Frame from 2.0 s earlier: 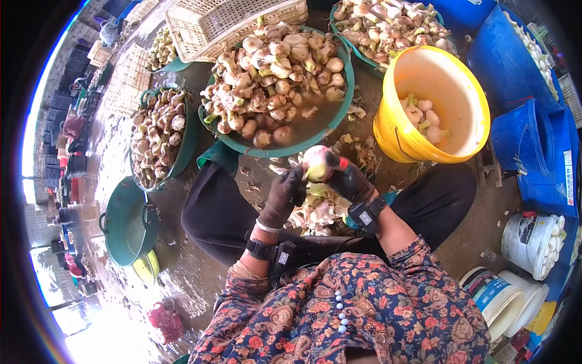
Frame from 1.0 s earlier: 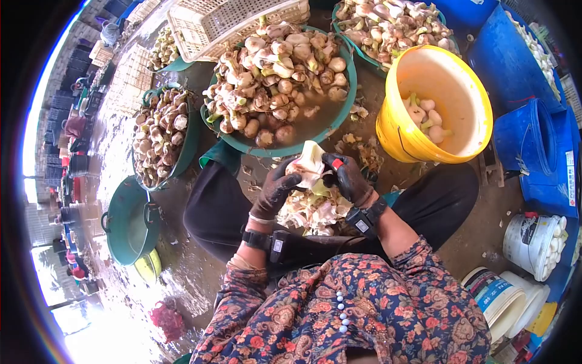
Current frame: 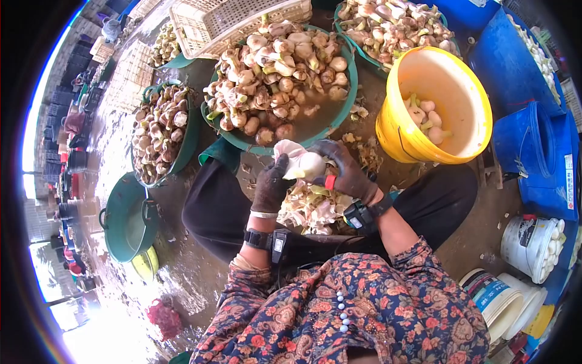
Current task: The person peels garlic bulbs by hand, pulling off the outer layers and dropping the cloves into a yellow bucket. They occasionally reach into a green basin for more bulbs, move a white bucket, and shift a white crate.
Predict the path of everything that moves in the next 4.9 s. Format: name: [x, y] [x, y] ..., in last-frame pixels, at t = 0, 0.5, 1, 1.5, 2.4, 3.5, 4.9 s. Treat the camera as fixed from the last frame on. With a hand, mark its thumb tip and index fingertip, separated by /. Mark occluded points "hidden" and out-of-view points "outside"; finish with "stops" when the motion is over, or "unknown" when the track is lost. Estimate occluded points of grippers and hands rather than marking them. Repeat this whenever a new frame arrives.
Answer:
garlic bulb: [311, 166] [327, 161] [326, 155] [331, 147] hidden hidden hidden
garlic bulb: [265, 136] [265, 136] [265, 136] [265, 136] [306, 155] [308, 158] [302, 168]
left hand: [298, 168]/[287, 157] [289, 184]/[294, 176] [319, 184]/[302, 175] [294, 189]/[298, 187] [315, 176]/[300, 151] [300, 168]/[305, 155] [290, 182]/[283, 164]
right hand: [315, 178]/[313, 151] [339, 142]/[332, 146] [348, 142]/[329, 154] [349, 139]/[329, 146] [315, 154]/[318, 164] [322, 151]/[318, 162] [307, 178]/[303, 158]

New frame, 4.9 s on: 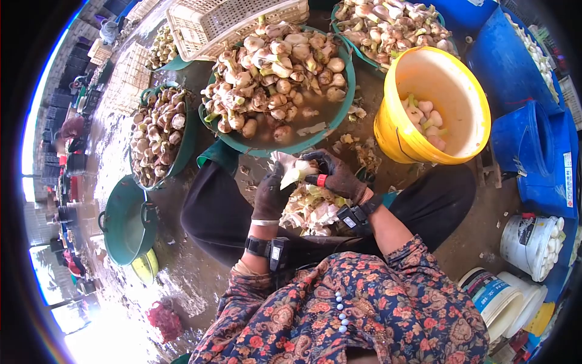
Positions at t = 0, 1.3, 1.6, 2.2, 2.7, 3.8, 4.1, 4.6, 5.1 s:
garlic bulb: [303, 169] [329, 161] [320, 159] [318, 162] [318, 163] [316, 163] [311, 170] [308, 171] [303, 178]
left hand: [292, 183]/[284, 164] [310, 192]/[313, 193] [327, 174]/[311, 163] [319, 174]/[311, 163] [314, 172]/[305, 168] [296, 172]/[289, 166] [319, 179]/[310, 154] [295, 166]/[302, 163] [312, 192]/[306, 166]
right hand: [308, 179]/[304, 158] [340, 147]/[325, 150] [335, 149]/[324, 159] [331, 153]/[325, 166] [329, 157]/[326, 169] [326, 165]/[317, 155] [325, 162]/[315, 168] [317, 159]/[316, 169] [313, 166]/[313, 169]

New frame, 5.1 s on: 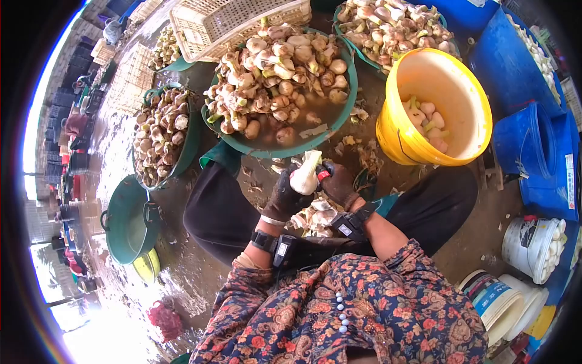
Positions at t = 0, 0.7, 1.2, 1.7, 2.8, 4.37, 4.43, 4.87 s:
garlic bulb: [305, 179] [317, 173] [339, 160] [333, 166] hidden hidden hidden hidden
garlic bulb: [286, 136] [286, 136] [286, 136] [286, 136] [319, 178] [323, 180] [324, 180] [317, 172]
left hand: [314, 193]/[307, 167] [312, 179]/[310, 171] [298, 235]/[297, 222] [296, 176]/[305, 181] [322, 170]/[323, 158] [321, 185]/[312, 161] [320, 185]/[310, 160] [302, 181]/[295, 155]
right hand: [315, 168]/[315, 171] [326, 165]/[320, 161] [351, 152]/[336, 150] [340, 163]/[326, 159] [331, 155]/[336, 149] [333, 164]/[317, 173] [332, 155]/[317, 173] [319, 183]/[313, 159]

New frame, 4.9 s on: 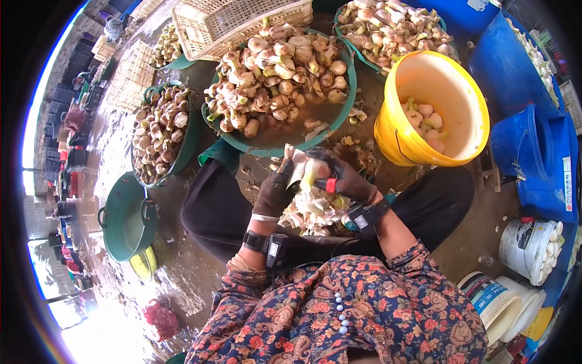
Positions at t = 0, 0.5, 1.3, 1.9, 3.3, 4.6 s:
garlic bulb: [316, 170] [337, 148] [338, 157] [327, 159] hidden hidden
small garlic bulb: hidden hidden hidden hidden [322, 152] [292, 160]
left hand: [301, 179]/[294, 153] [277, 204]/[278, 196] [277, 185]/[280, 181] [295, 167]/[294, 167] [331, 162]/[326, 143] [306, 169]/[304, 161]
right hand: [317, 181]/[312, 157] [341, 155]/[343, 148] [351, 144]/[331, 149] [346, 155]/[329, 158] [328, 146]/[331, 149] [317, 179]/[314, 169]

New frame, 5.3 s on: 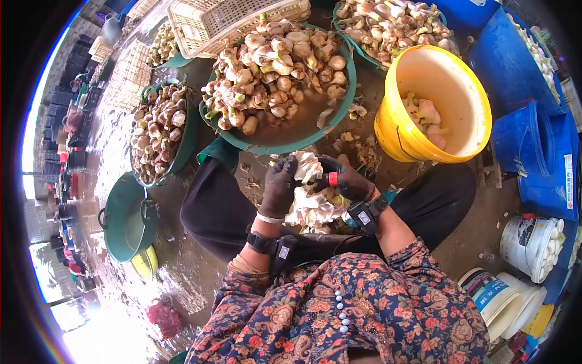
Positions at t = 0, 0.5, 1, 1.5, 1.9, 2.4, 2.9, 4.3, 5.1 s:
small garlic bulb: [308, 169] [321, 170] [287, 169] [169, 247] hidden hidden hidden hidden hidden
small white bucket: hidden hidden [218, 334] [218, 334] [238, 331] [236, 325] [173, 215] [174, 188] [174, 188]
left hand: [301, 164]/[302, 160] [272, 157]/[267, 146] [300, 173]/[291, 163] [170, 238]/[172, 238] [216, 318]/[226, 321] [230, 304]/[229, 308] [205, 218]/[199, 215] [313, 192]/[303, 165] [318, 191]/[314, 164]
right hand: [318, 176]/[307, 164] [327, 171]/[314, 166] [320, 156]/[305, 179] [328, 161]/[321, 173] [332, 163]/[327, 174] [332, 167]/[326, 178] [334, 163]/[328, 173] [317, 169]/[320, 173] [324, 155]/[309, 165]

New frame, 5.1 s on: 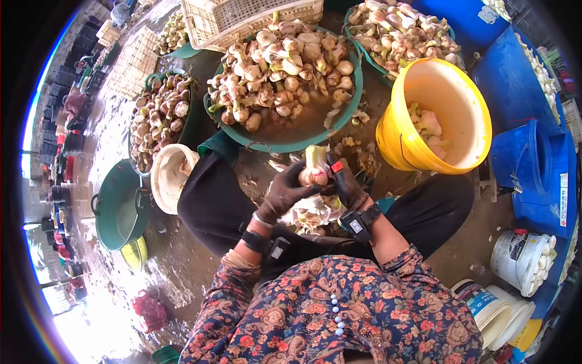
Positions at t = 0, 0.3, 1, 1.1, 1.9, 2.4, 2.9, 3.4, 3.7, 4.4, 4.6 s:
garlic bulb: [315, 175] [315, 179] [314, 168] [326, 162] [308, 174] [314, 175] [323, 164] [321, 170] [327, 168] [328, 163] [320, 171]
left hand: [320, 192]/[317, 165] [312, 185]/[310, 164] [297, 174]/[299, 170] [297, 193]/[299, 188] [302, 172]/[308, 162] [314, 176]/[318, 165] [313, 209]/[313, 195] [319, 197]/[313, 192] [313, 223]/[311, 218] [301, 174]/[308, 186] [285, 168]/[271, 164]
right hand: [328, 156]/[312, 166] [322, 164]/[312, 168] [326, 157]/[324, 160] [337, 155]/[335, 160] [321, 164]/[317, 173] [325, 161]/[315, 157] [335, 153]/[331, 144] [331, 155]/[329, 151] [341, 153]/[332, 156] [343, 151]/[324, 155] [332, 156]/[325, 162]

